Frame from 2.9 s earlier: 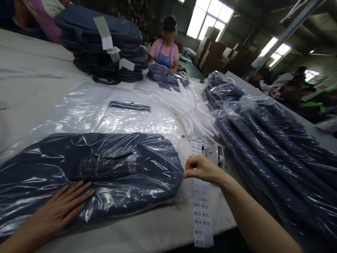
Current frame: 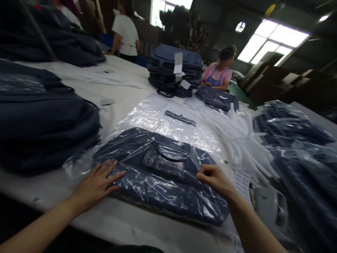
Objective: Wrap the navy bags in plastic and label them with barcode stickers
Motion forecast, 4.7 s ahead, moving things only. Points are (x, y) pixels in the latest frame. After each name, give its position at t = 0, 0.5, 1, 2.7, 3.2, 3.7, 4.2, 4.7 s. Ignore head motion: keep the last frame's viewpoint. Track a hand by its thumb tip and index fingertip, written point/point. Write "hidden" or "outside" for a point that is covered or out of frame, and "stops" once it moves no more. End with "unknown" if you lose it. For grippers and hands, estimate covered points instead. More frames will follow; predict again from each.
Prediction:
navy bag in clear plastic wrap: (162, 174) (162, 174) (158, 172) (138, 193) (152, 188) (208, 206) stops
strip of barcode stickers: (242, 197) (242, 197) (242, 197) (242, 197) (242, 197) (266, 243) outside outside
left hand: (115, 185)/(122, 173) (120, 193)/(126, 173) (111, 153)/(104, 141) unknown
right hand: (195, 176)/(200, 181) (127, 160)/(133, 153) (166, 209)/(158, 214) (121, 239)/(125, 210) (208, 248)/(211, 231) outside outside outside

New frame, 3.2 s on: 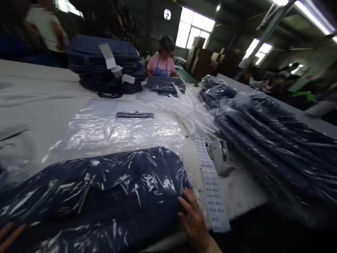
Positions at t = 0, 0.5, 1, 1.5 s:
navy bag in clear plastic wrap: (97, 204) (162, 183) stops
strip of barcode stickers: (210, 179) (212, 179) (226, 179) (224, 175)
right hand: (182, 213)/(181, 199) (232, 226)/(237, 225) (242, 223)/(245, 216) (229, 216)/(222, 211)

